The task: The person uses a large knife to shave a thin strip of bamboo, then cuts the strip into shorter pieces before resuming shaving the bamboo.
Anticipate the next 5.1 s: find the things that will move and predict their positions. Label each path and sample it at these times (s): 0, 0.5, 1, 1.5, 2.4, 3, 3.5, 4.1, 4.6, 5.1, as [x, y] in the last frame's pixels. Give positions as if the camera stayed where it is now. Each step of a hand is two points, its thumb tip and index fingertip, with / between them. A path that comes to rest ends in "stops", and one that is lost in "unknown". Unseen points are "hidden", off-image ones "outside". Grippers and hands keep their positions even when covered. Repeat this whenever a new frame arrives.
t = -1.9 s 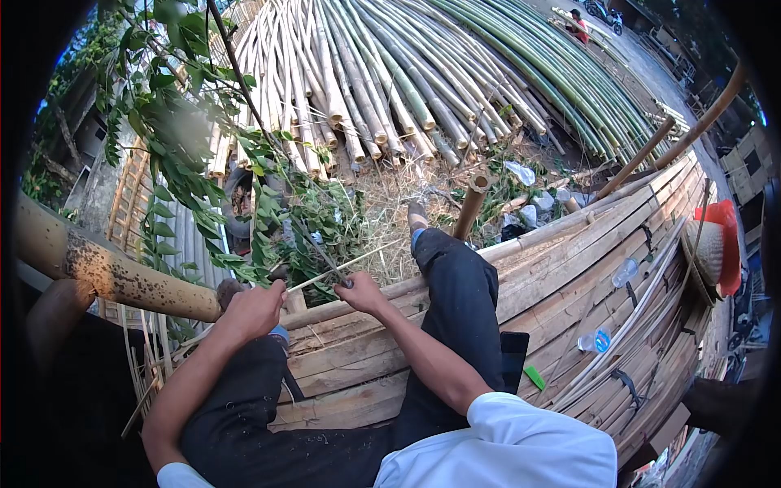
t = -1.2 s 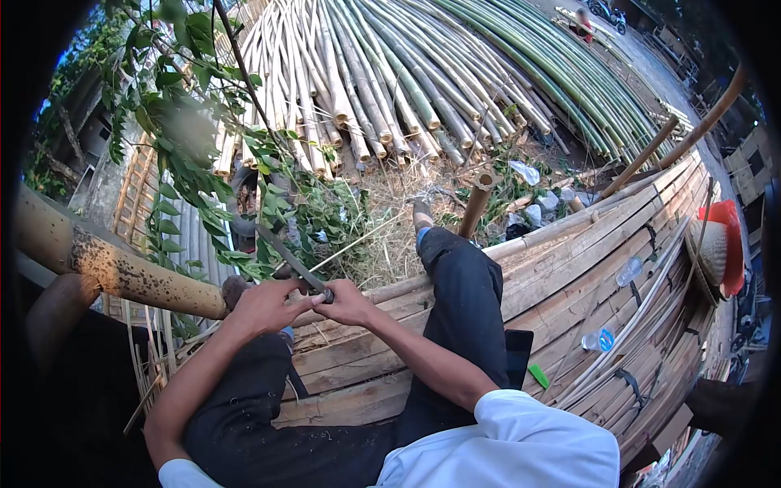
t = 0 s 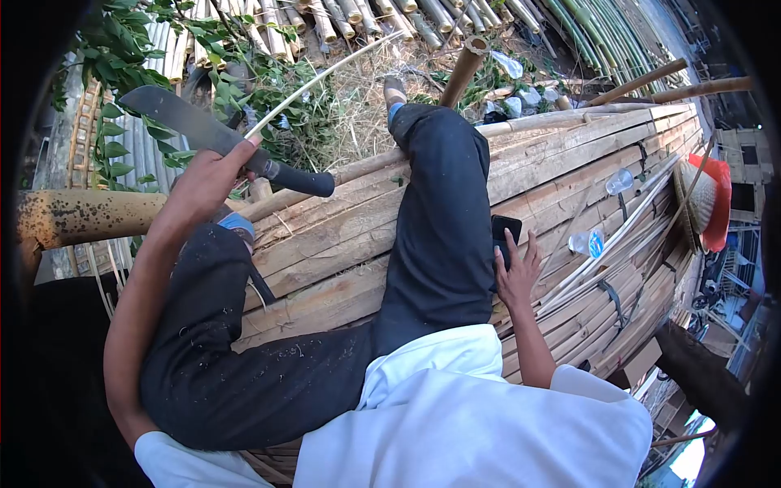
large knife with dark handle: [228, 143] [229, 143] [228, 143] [227, 143] [226, 143] [225, 143] [225, 143] [225, 144] [227, 145] [241, 126]
thin bamboo strip: [305, 87] [306, 89] [305, 89] [304, 91] [301, 91] [302, 90] [302, 91] [300, 92] [309, 90] [305, 66]
left hand: [258, 135]/[247, 176] [257, 137]/[245, 177] [257, 138]/[246, 174] [256, 137]/[243, 178] [255, 134]/[242, 177] [255, 136]/[244, 178] [252, 137]/[242, 179] [253, 137]/[241, 178] [255, 135]/[244, 178] [249, 128]/[250, 152]

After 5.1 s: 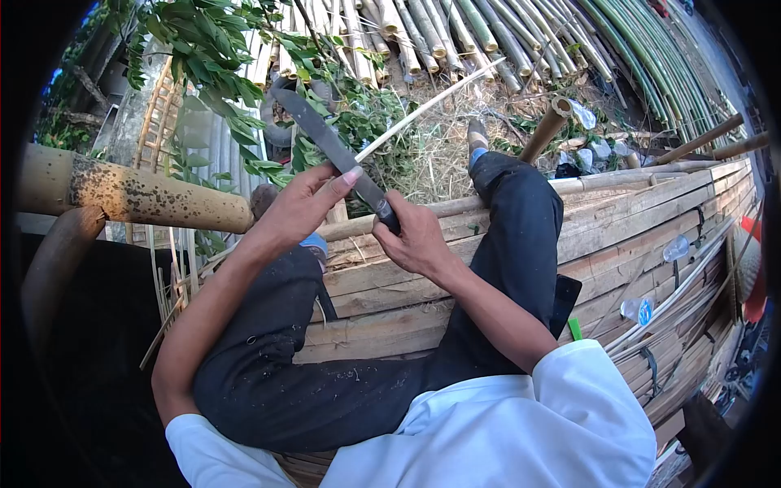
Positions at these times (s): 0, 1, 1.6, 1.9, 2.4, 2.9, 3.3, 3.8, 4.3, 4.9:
large knife with dark handle: [343, 160] [371, 162] [359, 170] [390, 154] [349, 181] [395, 156] [366, 168] [398, 158] [377, 160] [376, 152]
thin bamboo strip: [412, 116] [404, 143] [401, 150] [393, 162] [394, 161] [390, 162] [395, 164] [390, 159] [387, 158] [372, 159]
left hand: [355, 166]/[350, 186] [347, 185]/[340, 191] [347, 189]/[337, 204] [343, 197]/[333, 206] [343, 198]/[333, 196] [338, 200]/[328, 198] [343, 203]/[332, 200] [331, 198]/[318, 197] [318, 194]/[308, 202] [297, 204]/[282, 232]
right hand: [376, 219]/[388, 208] [397, 203]/[405, 207] [393, 204]/[398, 210] [411, 192]/[423, 207] [376, 215]/[391, 225] [409, 197]/[418, 210] [388, 211]/[398, 221] [404, 198]/[413, 211] [396, 196]/[406, 203] [392, 188]/[407, 197]

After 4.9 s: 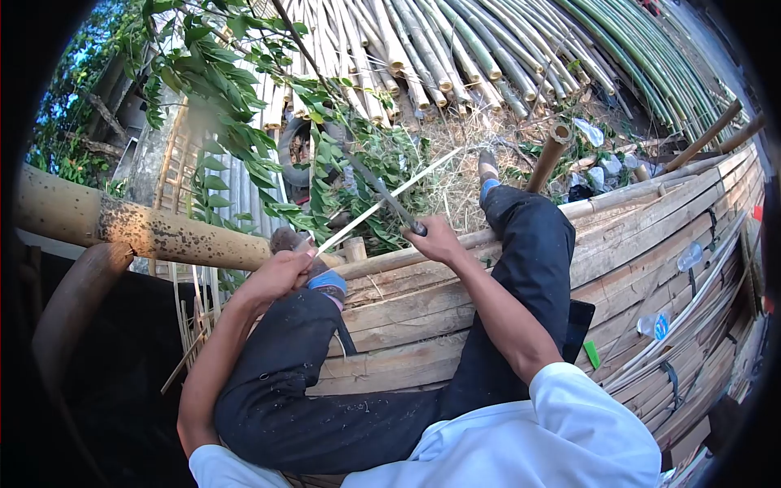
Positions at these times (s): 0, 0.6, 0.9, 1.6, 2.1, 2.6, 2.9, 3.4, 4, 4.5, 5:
large knife with dark handle: [387, 194] [399, 188] [424, 180] [377, 215] [359, 235] [413, 192] [372, 228] [379, 228] [385, 228] [453, 168] [379, 227]
thin bamboo strip: [381, 204] [382, 210] [381, 219] [391, 188] [394, 203] [384, 203] [399, 201] [398, 201] [396, 202] [388, 204] [396, 201]
left hand: [313, 247]/[300, 273] [314, 253]/[298, 279] [314, 258]/[297, 283] [328, 241]/[311, 267] [327, 248]/[311, 272] [318, 252]/[303, 278] [325, 250]/[308, 276] [332, 248]/[317, 271] [330, 251]/[315, 274] [312, 261]/[294, 287] [318, 260]/[300, 286]
right hand: [404, 228]/[418, 236] [420, 226]/[426, 231] [430, 223]/[433, 228] [404, 246]/[410, 245] [390, 256]/[394, 254] [420, 230]/[426, 235] [395, 251]/[399, 248] [405, 245]/[408, 240] [412, 244]/[412, 236] [445, 210]/[448, 218] [402, 245]/[406, 243]

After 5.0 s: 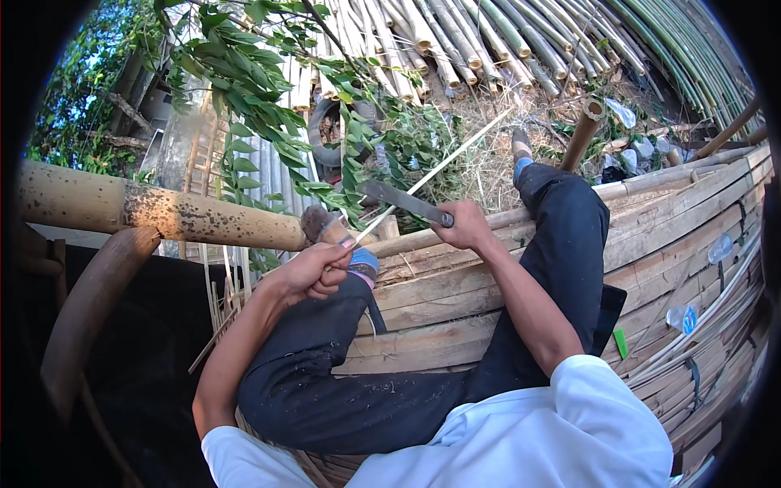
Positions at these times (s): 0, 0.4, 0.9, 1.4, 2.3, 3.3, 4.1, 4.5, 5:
large knife with dark handle: [411, 204] [429, 184] [455, 166] [496, 165] [440, 177] [431, 158] [396, 180] [394, 180] [498, 152]
thin bamboo strip: [428, 176] [422, 166] [424, 171] [425, 176] [429, 170] [380, 177] [378, 189] [382, 189] [373, 185]
right hand: [434, 222]/[439, 220] [452, 210]/[456, 206] [470, 200]/[476, 205] [477, 173]/[474, 187] [423, 188]/[427, 202] [442, 189]/[465, 206] [419, 204]/[429, 218] [427, 204]/[446, 214] [505, 158]/[473, 185]

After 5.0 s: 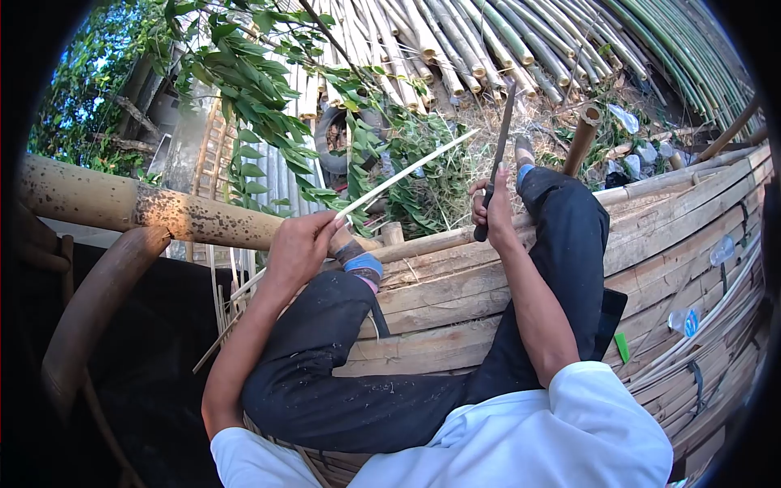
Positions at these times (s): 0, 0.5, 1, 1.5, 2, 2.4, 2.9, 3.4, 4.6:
large knife with dark handle: [498, 159] [421, 173] [486, 149] [520, 150] [412, 163] [450, 167] [422, 180] [420, 186] [394, 202]
thin bamboo strip: [376, 190] [380, 193] [380, 194] [374, 188] [360, 223] [339, 111] [463, 106] [451, 141] [439, 152]
left hand: [337, 218]/[337, 213] [340, 221]/[339, 216] [331, 228]/[333, 222] [334, 219]/[332, 214] [352, 231]/[345, 224] [376, 242]/[371, 225] [415, 220]/[403, 206] [393, 195]/[384, 199] [377, 203]/[380, 204]
right hand: [504, 164]/[474, 191] [439, 195]/[448, 207] [487, 163]/[484, 193] [506, 157]/[492, 163] [437, 203]/[440, 180] [428, 193]/[430, 204] [400, 217]/[402, 230] [396, 220]/[394, 229] [426, 223]/[435, 224]

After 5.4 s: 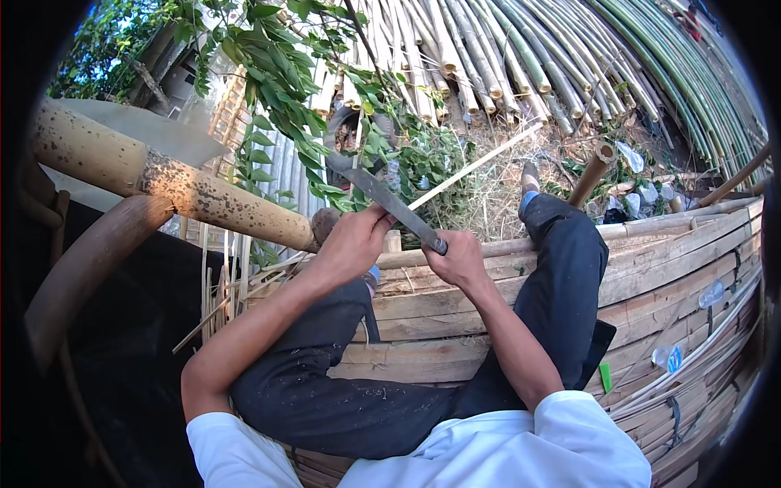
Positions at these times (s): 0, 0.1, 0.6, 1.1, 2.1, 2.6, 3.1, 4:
large knife with dark handle: [394, 205] [406, 213] [456, 179] [419, 213] [495, 172] [502, 178] [517, 197] [417, 200]
thin bamboo strip: [453, 179] [458, 179] [446, 178] [456, 186] [424, 192] [424, 194] [419, 181] [425, 188]
left hand: [391, 213]/[389, 213] [395, 212]/[394, 211] [384, 211]/[375, 219] [391, 214]/[381, 222] [360, 222]/[351, 230] [354, 225]/[349, 230] [348, 222]/[340, 228] [369, 227]/[359, 229]
right hand: [426, 241]/[434, 246] [436, 237]/[442, 243] [463, 214]/[473, 230] [449, 235]/[454, 238] [484, 203]/[489, 224] [486, 200]/[487, 222] [499, 198]/[495, 213] [439, 238]/[443, 244]

